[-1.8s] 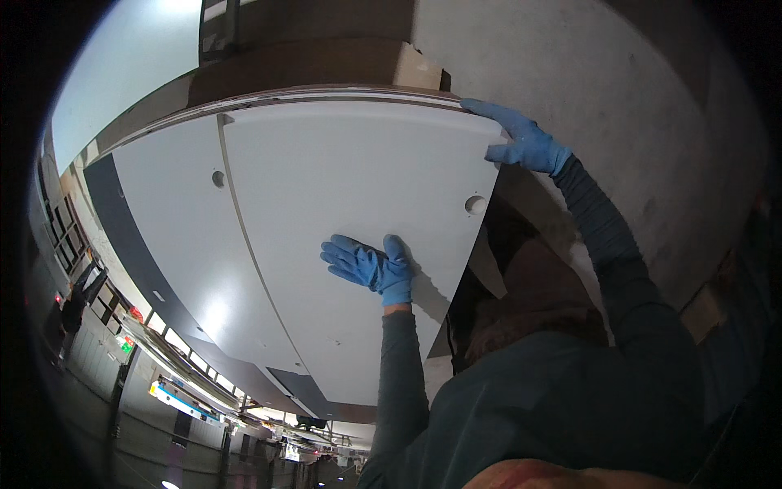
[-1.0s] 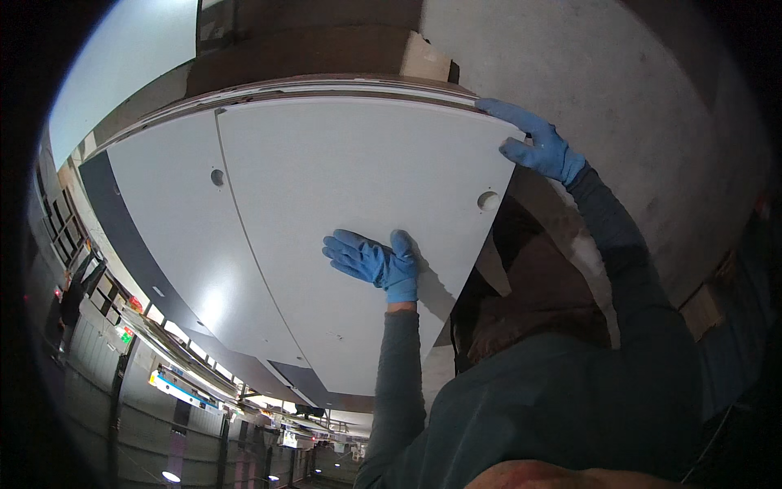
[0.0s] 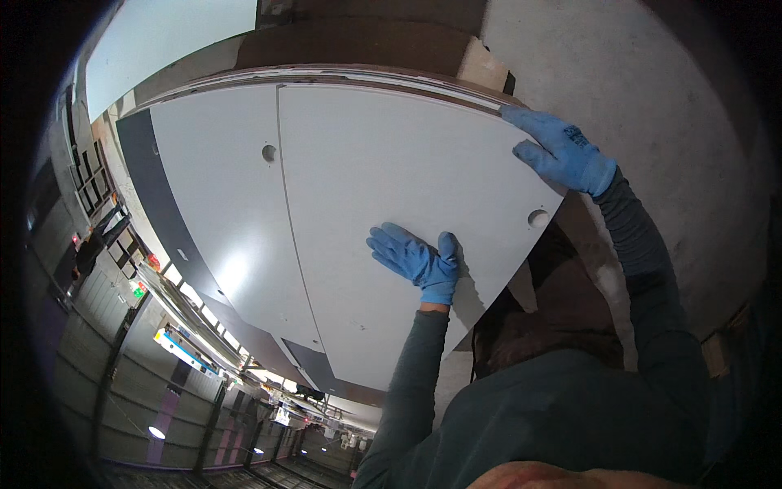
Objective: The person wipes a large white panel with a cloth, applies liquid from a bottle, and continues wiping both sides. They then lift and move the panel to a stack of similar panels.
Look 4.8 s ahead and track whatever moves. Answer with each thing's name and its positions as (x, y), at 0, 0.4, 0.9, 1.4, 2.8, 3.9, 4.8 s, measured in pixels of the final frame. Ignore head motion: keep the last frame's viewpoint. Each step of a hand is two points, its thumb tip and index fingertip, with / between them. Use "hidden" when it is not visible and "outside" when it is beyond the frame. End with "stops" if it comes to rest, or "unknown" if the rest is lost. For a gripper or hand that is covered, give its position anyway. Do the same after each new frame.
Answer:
large white panel with round holes: (381, 267) (378, 269) (395, 265) (427, 261) (419, 272) (393, 286) (343, 305)
left hand: (450, 234)/(384, 226) (445, 232)/(379, 225) (432, 233)/(367, 226) unknown
right hand: (518, 147)/(509, 112) (514, 147)/(505, 110) (552, 155)/(560, 114) (549, 167)/(567, 129) (497, 209)/(526, 177) (519, 202)/(554, 158) (256, 100)/(262, 76)

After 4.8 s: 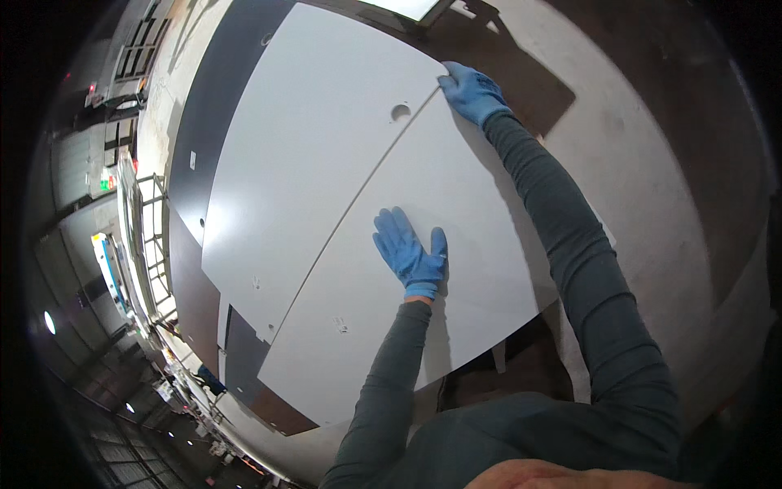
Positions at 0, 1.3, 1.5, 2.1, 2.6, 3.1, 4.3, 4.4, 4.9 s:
large white panel with round holes: (389, 300) (363, 309) (361, 312) (347, 343) (340, 358) (334, 376) (329, 380) (330, 379) (337, 364)
left hand: (438, 232)/(394, 210) (446, 230)/(400, 208) (445, 227)/(399, 206) (423, 236)/(386, 218) (363, 402)/(375, 395) (362, 402)/(371, 397) (339, 413)/(345, 407) (339, 412)/(345, 406) (376, 389)/(386, 381)
right hand: (439, 78)/(446, 66) (450, 73)/(454, 62) (453, 70)/(458, 58) (392, 171)/(384, 140) (297, 313)/(278, 302) (291, 314)/(268, 305) (288, 308)/(268, 300) stops

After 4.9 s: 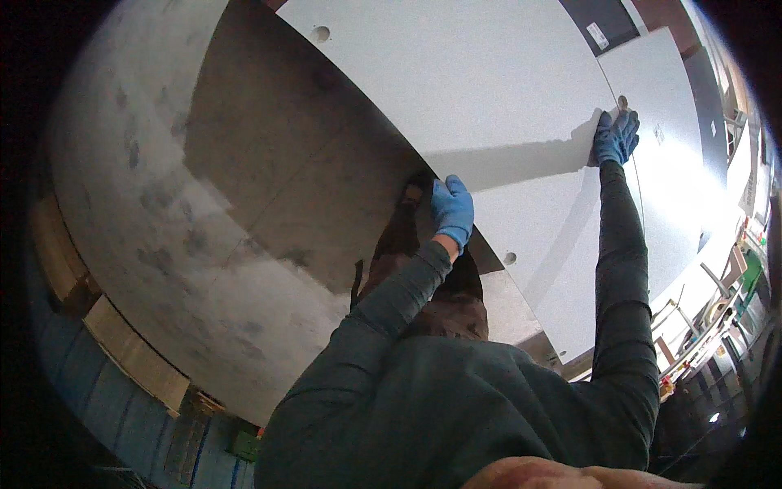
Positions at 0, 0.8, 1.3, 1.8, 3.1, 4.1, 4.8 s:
large white panel with round holes: (538, 159) (543, 158) (542, 105) stops
left hand: (451, 177)/(446, 182) (437, 159)/(433, 169) (411, 170)/(407, 168) (286, 155)/(293, 155) (121, 57)/(121, 60) unknown
right hand: (603, 111)/(625, 99) (594, 102)/(617, 93) (335, 78)/(349, 36) (342, 61)/(356, 31) outside unknown

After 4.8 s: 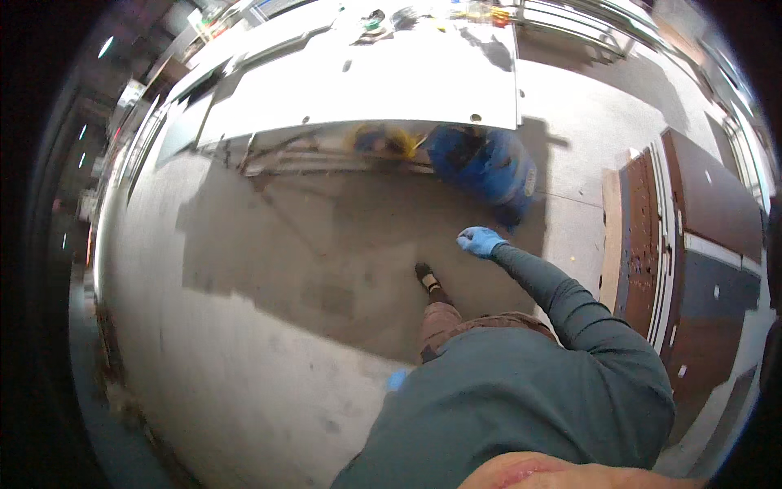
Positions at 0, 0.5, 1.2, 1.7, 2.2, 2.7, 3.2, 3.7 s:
left hand: (407, 367)/(404, 369) (327, 165)/(316, 162) (327, 142)/(316, 125) (301, 109)/(291, 99) (301, 112)/(292, 105) (299, 115)/(291, 109) (301, 119)/(291, 110) (305, 114)/(295, 104)
right hand: (461, 245)/(462, 244) (476, 242)/(480, 251) (415, 157)/(421, 165) (347, 153)/(354, 159) (331, 111)/(336, 114) (367, 89)/(381, 78) (370, 92)/(383, 82) (381, 93)/(388, 78)

